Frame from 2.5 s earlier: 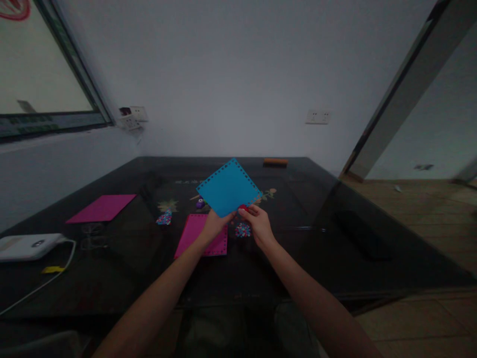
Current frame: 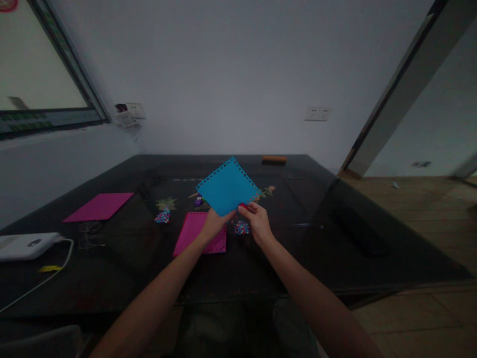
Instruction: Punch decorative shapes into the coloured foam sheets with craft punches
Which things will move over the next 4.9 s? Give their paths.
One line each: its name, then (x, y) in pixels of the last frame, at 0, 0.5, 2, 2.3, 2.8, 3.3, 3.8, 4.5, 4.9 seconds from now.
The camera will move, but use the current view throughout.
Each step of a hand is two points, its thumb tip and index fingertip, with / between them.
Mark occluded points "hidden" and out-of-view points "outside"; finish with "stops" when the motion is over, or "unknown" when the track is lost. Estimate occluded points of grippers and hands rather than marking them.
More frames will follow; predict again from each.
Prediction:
blue foam sheet with punched border: (228, 186) (227, 185) (226, 185) (225, 184) (215, 204) (223, 274) (221, 283) (225, 281) (226, 281)
red craft punch: (243, 207) (243, 206) (242, 205) (242, 205) (240, 209) (241, 214) (242, 224) (242, 235) (242, 239)
left hand: (236, 210)/(233, 213) (235, 210)/(233, 210) (234, 208)/(231, 205) (234, 209)/(231, 208) (228, 211)/(227, 209) (221, 222)/(233, 214) (223, 227)/(237, 220) (225, 236)/(235, 229) (225, 237)/(236, 230)
right hand: (238, 208)/(242, 208) (238, 208)/(241, 206) (238, 208)/(242, 206) (238, 208)/(241, 205) (234, 217)/(240, 203) (249, 220)/(240, 212) (250, 234)/(240, 225) (247, 247)/(241, 236) (248, 249)/(242, 239)

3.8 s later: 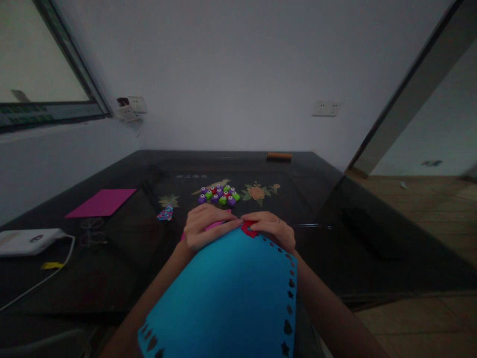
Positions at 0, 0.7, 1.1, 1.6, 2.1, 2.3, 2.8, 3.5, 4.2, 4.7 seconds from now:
blue foam sheet with punched border: (227, 293) (232, 292) (233, 292) (233, 292) (234, 293) (233, 293) (216, 285) (231, 191) (224, 181) (222, 181)
red craft punch: (250, 228) (252, 238) (252, 242) (252, 240) (253, 242) (252, 243) (258, 222) (278, 192) (294, 195) (294, 198)
left hand: (229, 230)/(244, 223) (231, 241)/(242, 233) (231, 242)/(244, 234) (231, 241)/(243, 236) (230, 243)/(242, 235) (231, 243)/(244, 236) (229, 232)/(235, 221) (247, 213)/(241, 213) (238, 205)/(235, 207) (235, 203)/(230, 203)
right hand: (259, 239)/(248, 229) (256, 254)/(250, 243) (257, 256)/(251, 246) (258, 257)/(250, 246) (260, 261)/(249, 250) (258, 263)/(249, 249) (254, 237)/(259, 223) (269, 194)/(272, 189) (290, 197)/(291, 195) (291, 201)/(291, 195)

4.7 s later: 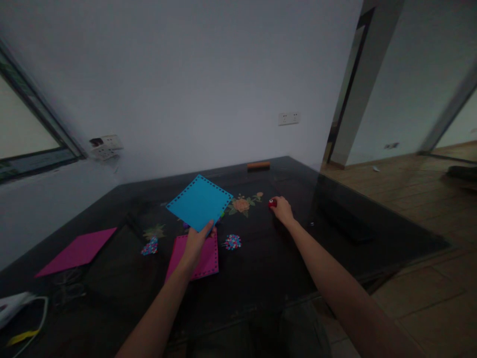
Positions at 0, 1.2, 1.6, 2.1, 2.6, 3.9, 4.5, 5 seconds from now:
blue foam sheet with punched border: (200, 203) (208, 202) (211, 202) (210, 203) (211, 203) (229, 213) stops
left hand: (215, 221)/(211, 222) (221, 225)/(219, 233) (222, 227)/(221, 235) (223, 227)/(221, 236) (224, 227)/(222, 235) (219, 226)/(222, 224) (224, 227)/(225, 232) (223, 228)/(224, 232)
right hand: (273, 207)/(271, 201) (231, 220)/(232, 220) (230, 225)/(232, 222) (230, 225)/(234, 221) (230, 222)/(234, 223) (230, 222)/(234, 225) (226, 228)/(228, 230) (227, 229)/(229, 231)

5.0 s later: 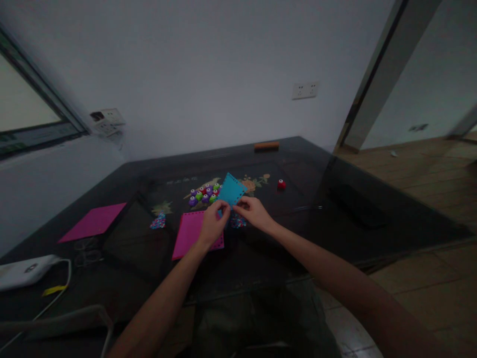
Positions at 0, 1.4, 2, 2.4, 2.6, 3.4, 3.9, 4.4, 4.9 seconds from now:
blue foam sheet with punched border: (232, 190) (235, 191) (248, 182) (247, 185) (247, 185) (247, 186) (247, 186) (247, 186) (229, 193)
left hand: (229, 208)/(230, 212) (228, 205)/(228, 208) (237, 215)/(238, 217) (234, 218)/(234, 220) (236, 222)/(236, 224) (234, 219)/(234, 220) (233, 221)/(234, 221) (233, 219)/(235, 218) (215, 195)/(219, 192)
right hand: (233, 208)/(235, 211) (235, 201)/(241, 204) (255, 182)/(257, 186) (254, 183)/(256, 186) (253, 184)/(256, 187) (252, 184)/(256, 187) (253, 184)/(255, 187) (252, 184)/(255, 187) (240, 201)/(241, 201)

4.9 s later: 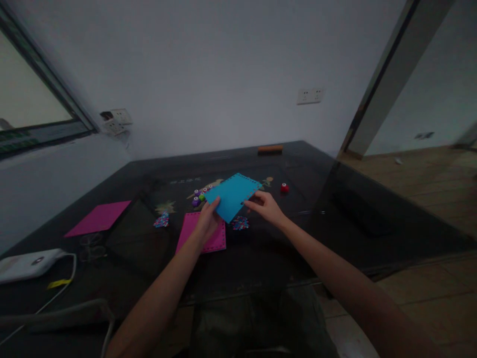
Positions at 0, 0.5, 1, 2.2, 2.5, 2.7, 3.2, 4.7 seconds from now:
blue foam sheet with punched border: (233, 194) (235, 204) (238, 204) (282, 179) (294, 210) (298, 217) stops
left hand: (219, 196)/(222, 193) (226, 205)/(225, 199) (228, 206)/(227, 201) (237, 213)/(240, 208) (259, 228)/(269, 225) (276, 230)/(283, 222) (281, 236)/(285, 227) (280, 238)/(284, 226)
right hand: (244, 203)/(245, 203) (250, 195)/(250, 196) (251, 197)/(255, 195) (296, 179)/(300, 172) (306, 204)/(306, 193) (307, 208)/(305, 195) (307, 207)/(305, 196) (306, 210)/(302, 200)

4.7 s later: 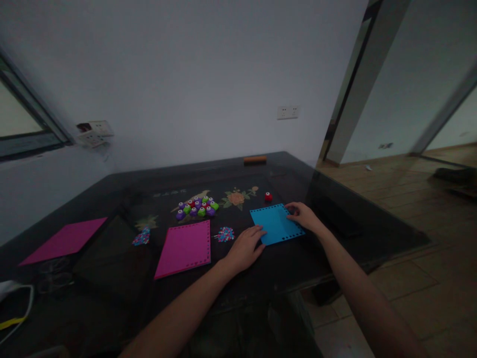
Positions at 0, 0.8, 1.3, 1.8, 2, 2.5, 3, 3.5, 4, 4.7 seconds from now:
pink foam sheet with punched border: (185, 248) (185, 248) (185, 248) (185, 248) (185, 248) (185, 248) (185, 247) (181, 244) (190, 220) (221, 199)
left hand: (264, 246)/(268, 234) (264, 247)/(270, 237) (263, 246)/(268, 236) (202, 218)/(207, 214) (176, 225)/(181, 221) (185, 242)/(185, 224) (184, 240)/(182, 227) (173, 223)/(170, 218) (179, 218)/(180, 214) (215, 212)/(214, 220)
right hand: (289, 217)/(285, 208) (289, 218)/(285, 209) (288, 218)/(285, 209) (275, 205)/(272, 201) (237, 211)/(233, 209) (201, 240)/(204, 222) (202, 239)/(202, 222) (199, 231)/(199, 221) (204, 218)/(209, 221) (242, 198)/(240, 208)

